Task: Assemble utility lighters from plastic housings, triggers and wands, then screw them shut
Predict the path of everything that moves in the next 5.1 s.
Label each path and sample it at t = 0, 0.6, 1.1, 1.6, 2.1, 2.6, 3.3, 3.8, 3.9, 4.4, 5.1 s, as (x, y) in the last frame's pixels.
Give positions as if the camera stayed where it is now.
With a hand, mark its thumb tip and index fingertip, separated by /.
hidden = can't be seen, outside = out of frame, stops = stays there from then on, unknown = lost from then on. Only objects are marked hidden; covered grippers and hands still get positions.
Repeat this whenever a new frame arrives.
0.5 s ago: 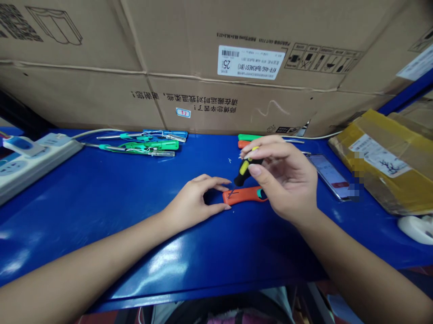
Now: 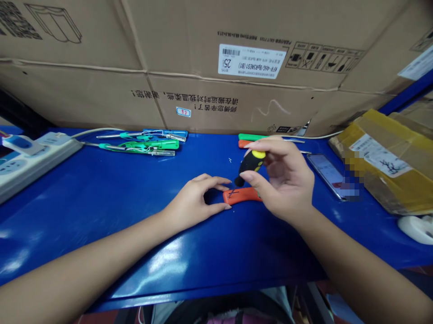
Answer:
black and yellow screwdriver: (248, 167) (245, 168) (246, 167) (247, 168) (254, 174) (246, 165) (238, 169) (242, 169) (242, 171) (243, 174) (245, 170)
right hand: (245, 174)/(250, 149) (250, 173)/(245, 149) (246, 178)/(245, 155) (255, 175)/(246, 148) (240, 177)/(249, 166) (240, 167)/(233, 145) (249, 168)/(227, 169) (254, 172)/(219, 156) (249, 178)/(221, 161) (247, 175)/(228, 168) (247, 162)/(238, 163)

